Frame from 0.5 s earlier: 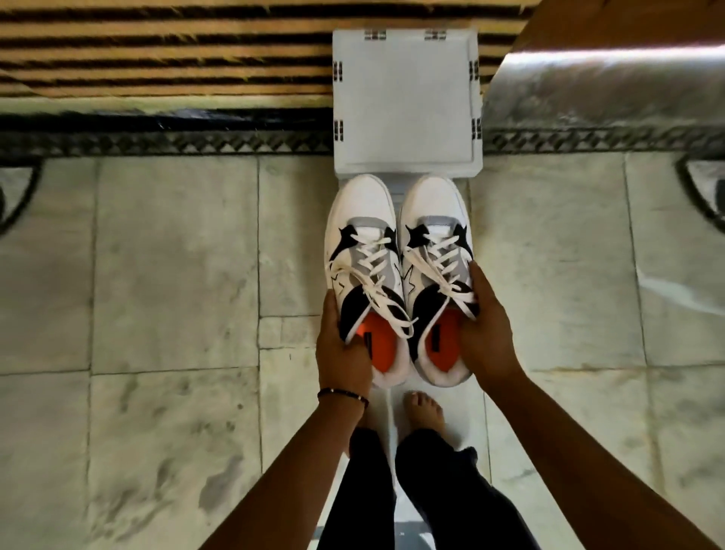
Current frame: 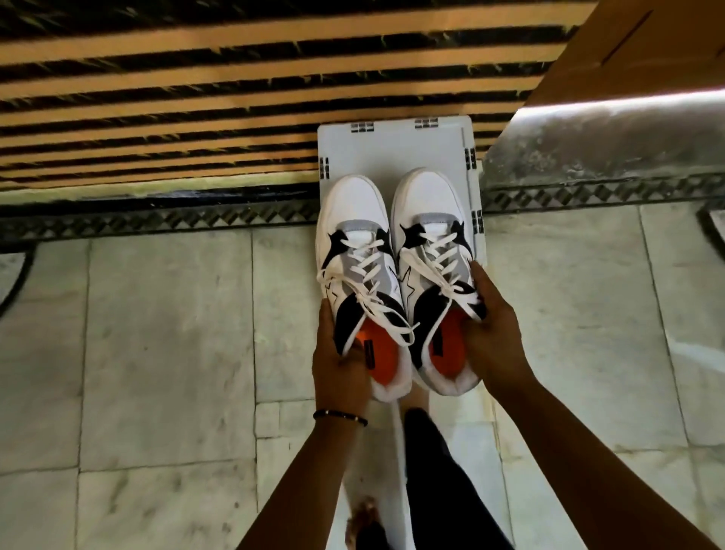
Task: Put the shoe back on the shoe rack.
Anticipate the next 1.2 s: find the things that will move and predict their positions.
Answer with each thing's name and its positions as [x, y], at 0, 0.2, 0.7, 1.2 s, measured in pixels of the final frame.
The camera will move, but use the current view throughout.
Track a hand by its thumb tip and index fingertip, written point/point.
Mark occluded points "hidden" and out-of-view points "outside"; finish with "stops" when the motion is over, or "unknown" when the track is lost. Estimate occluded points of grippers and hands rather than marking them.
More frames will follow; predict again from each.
white and black sneaker: [361, 284] [371, 216] [375, 178] [376, 174]
white and black sneaker: [436, 280] [440, 210] [441, 171] [442, 171]
left hand: [349, 345]/[328, 297] [362, 266]/[342, 227] [358, 227]/[345, 191] [373, 211]/[350, 188]
right hand: [460, 316]/[468, 261] [454, 238]/[470, 191] [454, 195]/[470, 155] [449, 191]/[471, 160]

